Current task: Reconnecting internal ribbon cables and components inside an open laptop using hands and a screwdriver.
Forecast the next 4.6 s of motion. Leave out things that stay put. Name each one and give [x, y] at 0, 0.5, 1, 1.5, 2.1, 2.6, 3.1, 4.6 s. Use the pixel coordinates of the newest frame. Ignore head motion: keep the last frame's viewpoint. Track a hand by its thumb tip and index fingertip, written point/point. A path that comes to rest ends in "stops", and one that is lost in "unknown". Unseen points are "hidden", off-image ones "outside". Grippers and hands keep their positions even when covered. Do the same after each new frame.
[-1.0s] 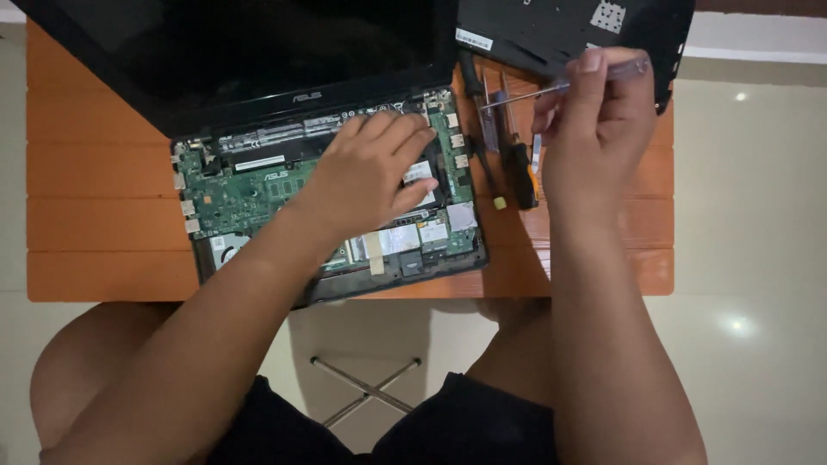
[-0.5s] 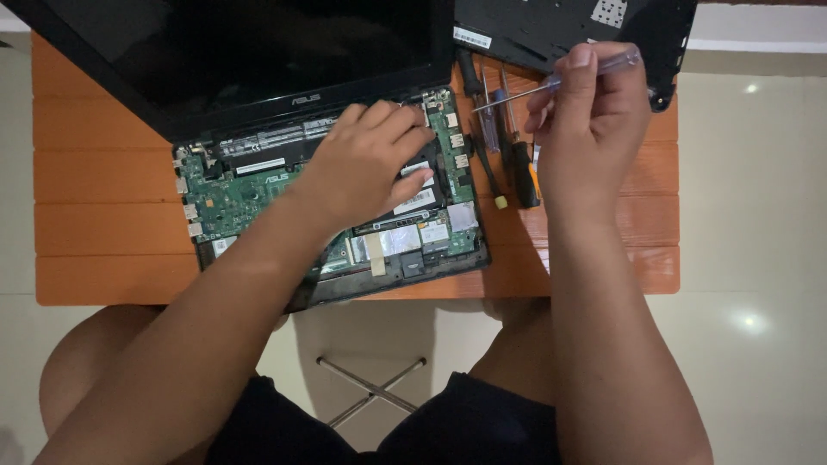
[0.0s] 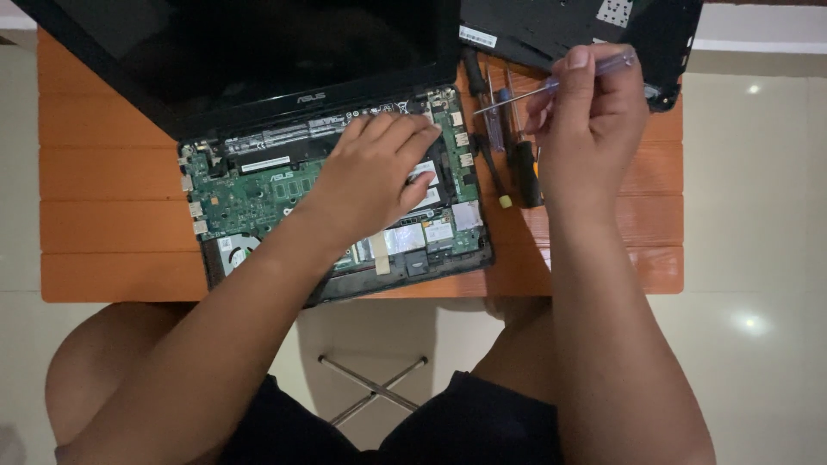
screwdriver with clear purple handle: [554, 85] [550, 85] [548, 86] [548, 87] [511, 106] [486, 127] [462, 141] [501, 113]
left hand: [430, 176]/[436, 129] [431, 176]/[433, 132] [437, 169]/[434, 129] [436, 170]/[439, 132] [435, 171]/[432, 154] [444, 231]/[446, 190] [444, 231]/[444, 190] [405, 155]/[431, 124]
right hand: [581, 53]/[563, 74] [580, 53]/[562, 74] [575, 54]/[558, 74] [575, 55]/[559, 73] [521, 89]/[508, 103] [483, 125]/[474, 127] [463, 143]/[459, 141] [516, 103]/[500, 109]

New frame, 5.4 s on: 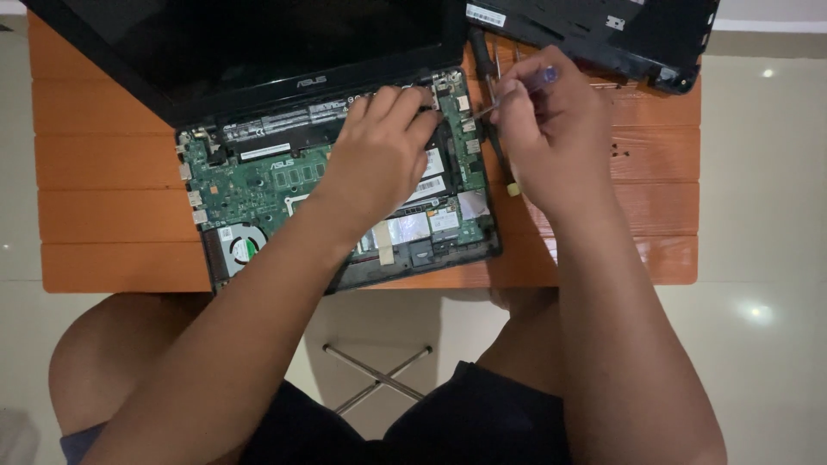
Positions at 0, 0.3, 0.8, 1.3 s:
right hand: [517, 85]/[501, 97] [498, 89]/[487, 97] stops

